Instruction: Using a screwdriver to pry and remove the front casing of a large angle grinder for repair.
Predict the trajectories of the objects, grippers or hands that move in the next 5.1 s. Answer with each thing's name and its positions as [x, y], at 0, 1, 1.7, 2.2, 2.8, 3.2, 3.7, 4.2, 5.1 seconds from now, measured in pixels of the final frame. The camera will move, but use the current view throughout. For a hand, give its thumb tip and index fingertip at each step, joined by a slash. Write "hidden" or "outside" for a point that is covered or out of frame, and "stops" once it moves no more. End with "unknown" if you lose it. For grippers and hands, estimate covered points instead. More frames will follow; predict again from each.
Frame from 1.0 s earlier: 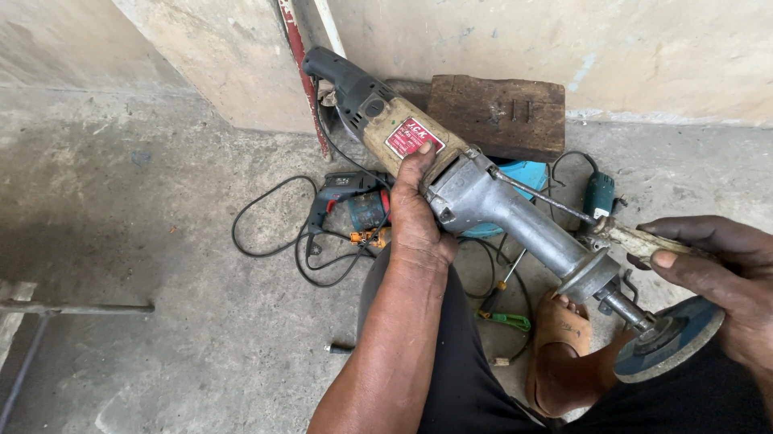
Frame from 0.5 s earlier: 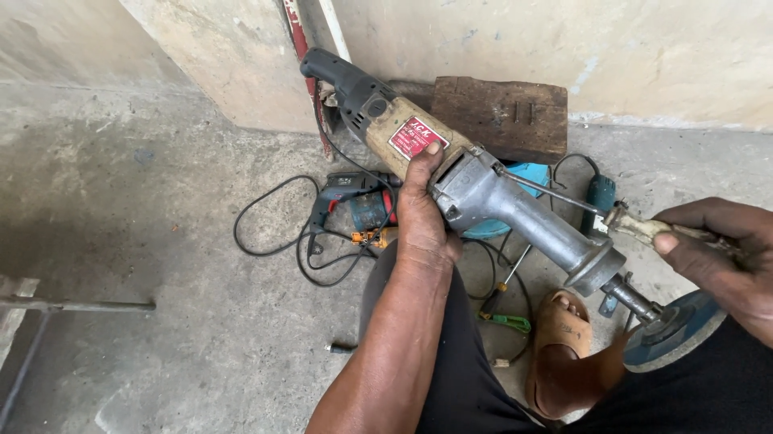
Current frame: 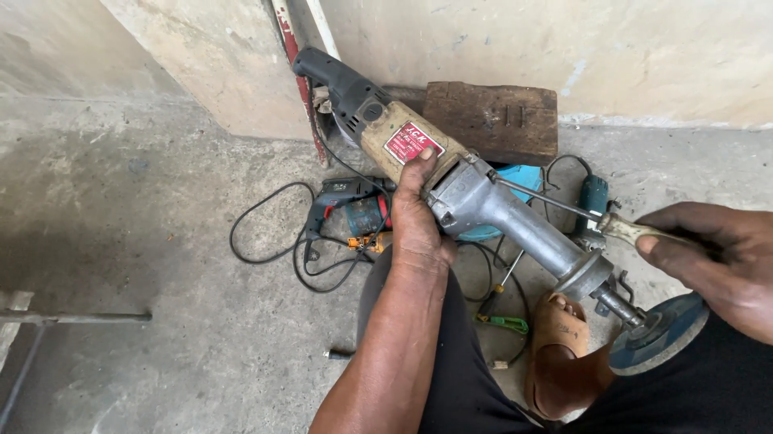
long screwdriver with worn pale handle: [606, 223] [599, 227] [600, 219] [594, 217] [592, 211] [593, 203] [595, 199] [593, 195] [518, 150]
right hand: [642, 240]/[631, 232] [638, 241]/[619, 248] [624, 241]/[627, 230] [619, 235]/[626, 216] [597, 233]/[616, 216] [604, 223]/[620, 207] [611, 216]/[628, 208] [602, 221]/[623, 184] [508, 172]/[521, 170]

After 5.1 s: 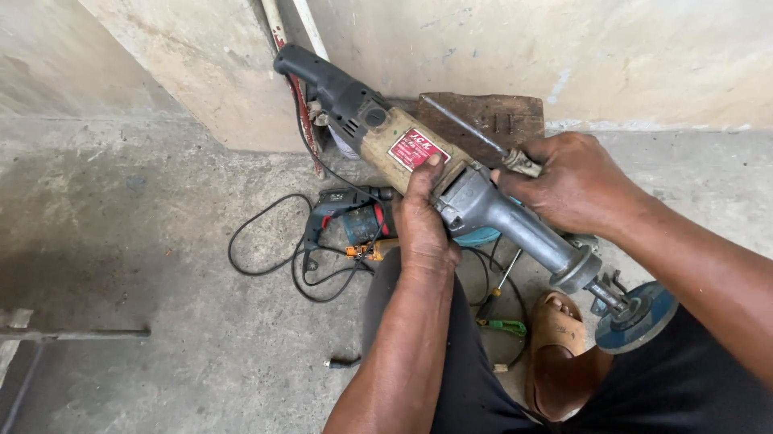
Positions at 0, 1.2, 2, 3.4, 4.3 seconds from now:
large tan and silver grinder: [465, 199] [400, 206] [408, 202] [422, 200] [432, 207]
long screwdriver with worn pale handle: [507, 156] [567, 124] [576, 133] [660, 292] [552, 246]
left hand: [439, 161]/[432, 154] [368, 160]/[378, 164] [374, 162]/[390, 159] [359, 159]/[381, 142] [387, 158]/[401, 152]
right hand: [498, 176]/[511, 174] [552, 147]/[564, 152] [557, 138]/[554, 149] [675, 293]/[619, 288] [577, 268]/[564, 250]

